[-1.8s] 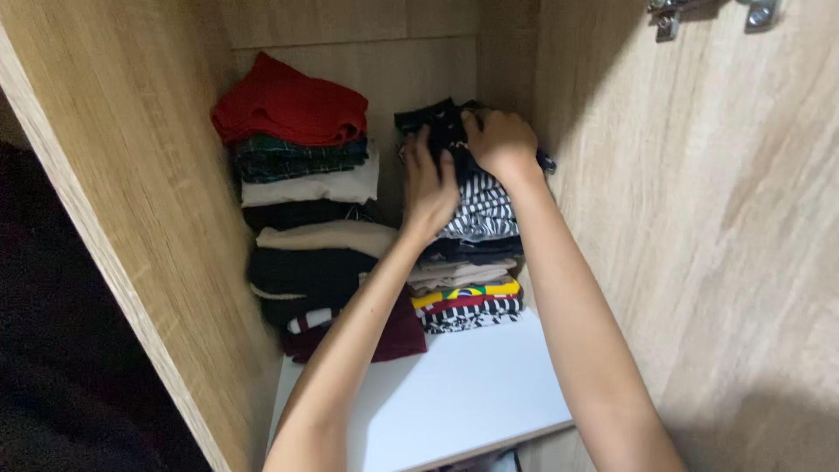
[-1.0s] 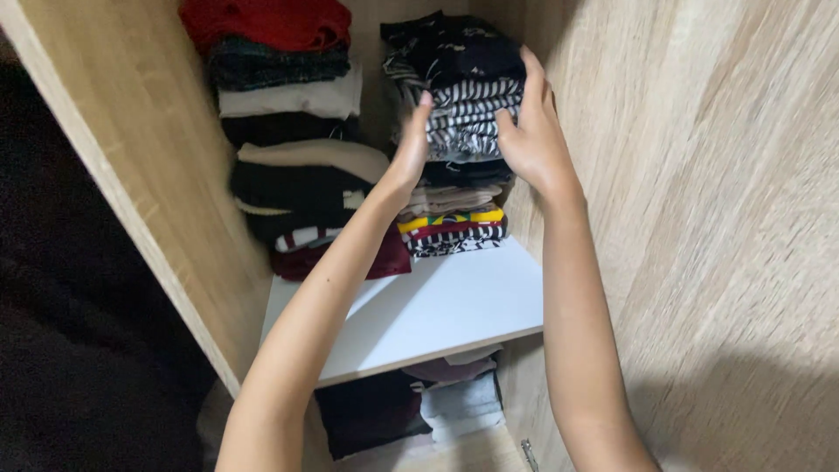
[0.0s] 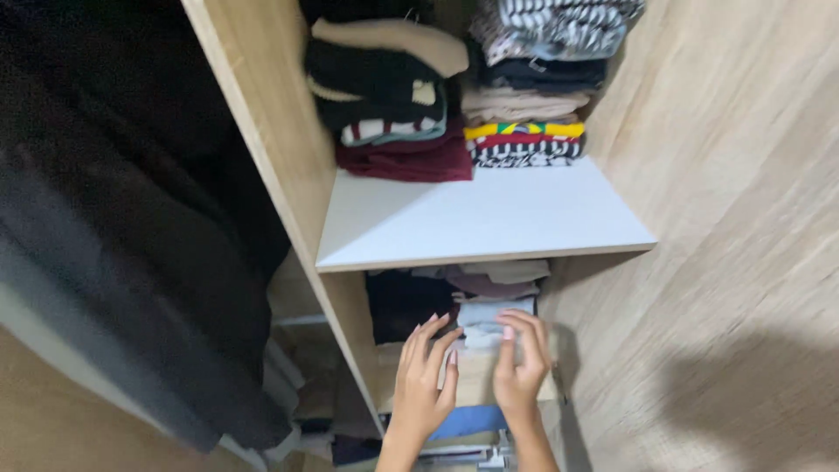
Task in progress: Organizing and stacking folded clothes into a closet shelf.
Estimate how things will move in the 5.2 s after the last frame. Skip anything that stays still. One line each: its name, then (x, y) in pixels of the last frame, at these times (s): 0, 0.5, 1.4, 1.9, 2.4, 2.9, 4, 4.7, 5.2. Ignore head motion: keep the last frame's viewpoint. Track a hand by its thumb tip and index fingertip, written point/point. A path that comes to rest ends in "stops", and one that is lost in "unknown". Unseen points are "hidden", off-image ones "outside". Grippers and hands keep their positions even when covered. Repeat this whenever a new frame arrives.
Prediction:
left hand: (452, 359)/(457, 330) (410, 464)/(413, 442) outside outside outside outside outside outside outside
right hand: (508, 326)/(501, 319) (425, 441)/(424, 433) outside outside outside outside outside outside outside

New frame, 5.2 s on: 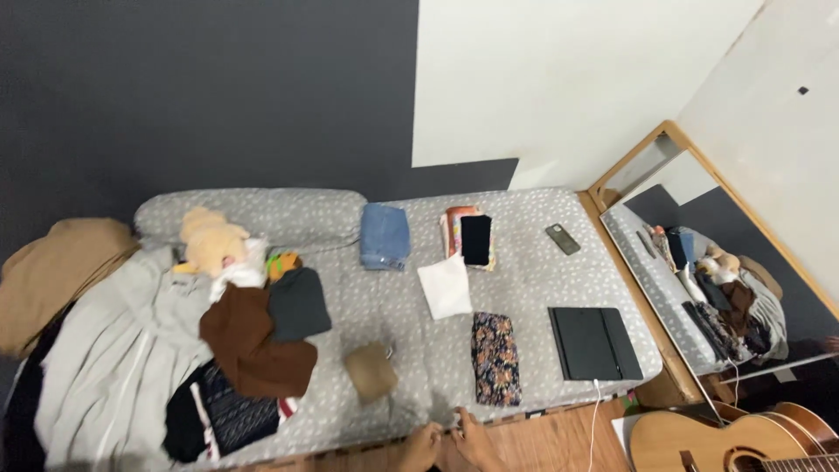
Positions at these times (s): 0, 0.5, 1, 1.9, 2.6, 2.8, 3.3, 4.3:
folded navy floral garment: (496, 358) (496, 358) (500, 361) (440, 389) (387, 402) (365, 425) outside outside
left hand: (444, 427)/(446, 422) (473, 394)/(471, 378) (496, 377)/(475, 359) (439, 396)/(440, 404) (352, 407)/(385, 401) (344, 417)/(384, 406) outside/(343, 470) outside
right hand: (448, 422)/(453, 397) (500, 380)/(494, 370) (507, 355)/(525, 361) (446, 383)/(438, 387) (400, 396)/(392, 403) (388, 417)/(377, 428) outside outside

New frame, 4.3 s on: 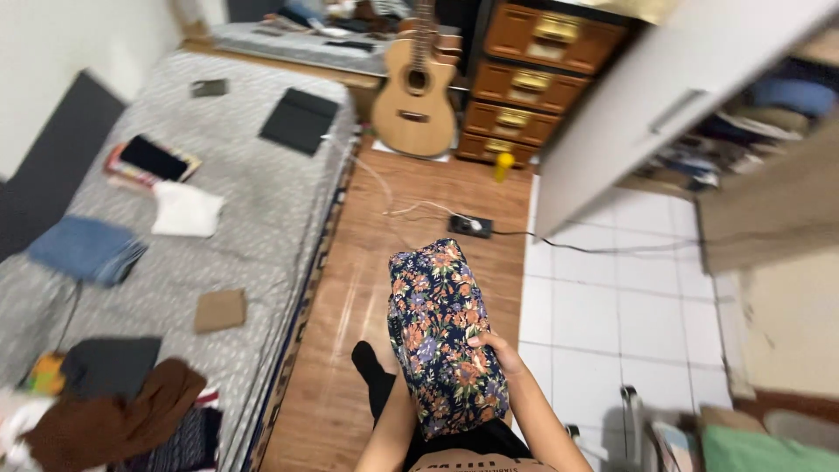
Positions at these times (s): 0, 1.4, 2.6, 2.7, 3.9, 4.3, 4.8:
folded navy floral garment: (444, 337) (752, 253) outside outside outside outside outside
left hand: (418, 315)/(446, 313) (714, 242)/(730, 260) outside outside outside outside outside
right hand: (472, 341)/(454, 330) (734, 288)/(706, 280) outside outside outside outside outside

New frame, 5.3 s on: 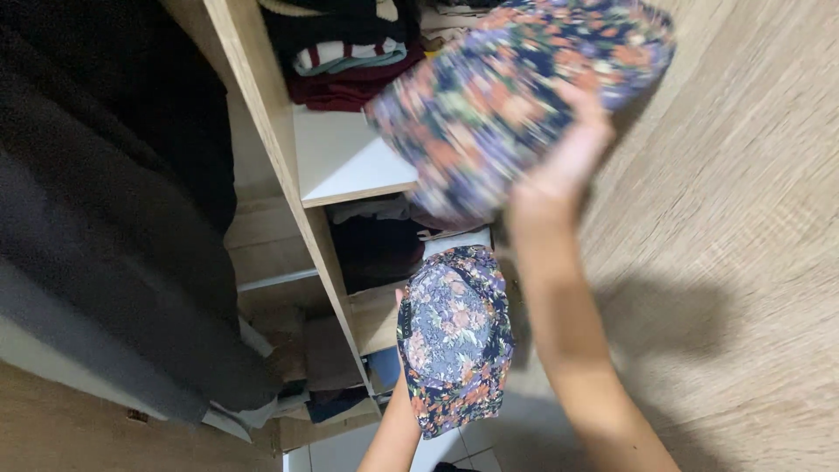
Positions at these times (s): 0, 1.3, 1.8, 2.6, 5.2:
folded navy floral garment: (511, 98) (451, 141) stops
folded navy floral garment with pale inside: (455, 338) (467, 297) (697, 40) outside outside
left hand: (410, 291)/(468, 282) (410, 283)/(474, 267) (469, 63)/(508, 39) outside (459, 8)/(473, 7)
right hand: (561, 94)/(561, 68) (448, 332)/(467, 278) (496, 142)/(543, 77) outside (504, 16)/outside

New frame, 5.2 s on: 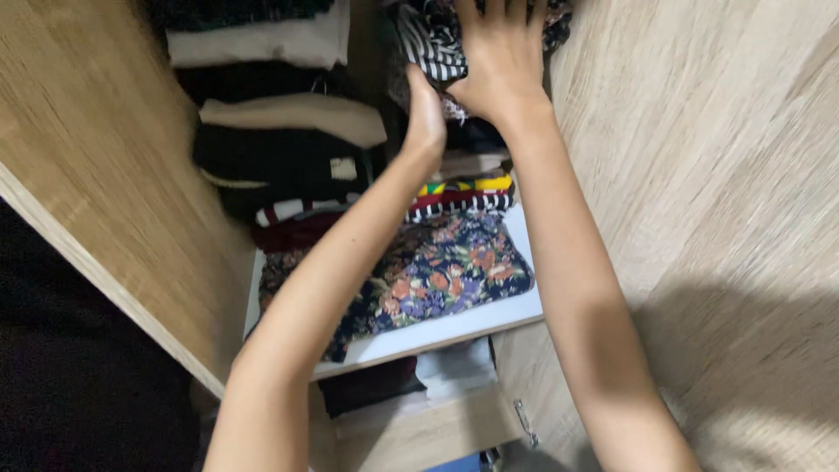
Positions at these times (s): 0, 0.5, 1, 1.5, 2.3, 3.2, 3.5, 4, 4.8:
folded navy floral garment: (413, 279) (413, 279) (419, 209) (389, 170) (476, 146) (571, 21) outside outside outside
left hand: (410, 62)/(426, 56) (447, 45)/outside (403, 275)/(369, 190) (434, 300)/(441, 255) (341, 210)/(344, 169) (583, 119)/(557, 45) outside outside outside

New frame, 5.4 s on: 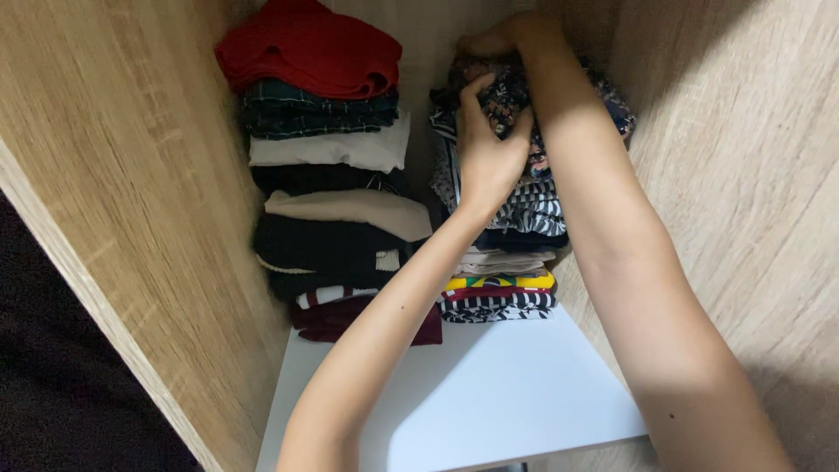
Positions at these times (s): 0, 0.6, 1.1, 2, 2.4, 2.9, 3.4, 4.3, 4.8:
folded navy floral garment: (505, 94) (470, 101) (469, 111) (467, 85) (449, 86) (440, 89) (468, 82) (468, 82) hidden
left hand: (528, 112)/(488, 76) (398, 87)/(396, 77) (405, 148)/(409, 156) (395, 193)/(417, 204) (379, 198)/(424, 220) (390, 193)/(394, 200) (458, 131)/(441, 79) (482, 379)/(474, 331) outside
right hand: (450, 46)/(476, 31) (448, 49)/(477, 38) (433, 73)/(471, 67) (514, 51)/(516, 41) (437, 193)/(422, 88) (448, 179)/(438, 73) (512, 140)/(497, 63) (525, 318)/(514, 303) outside

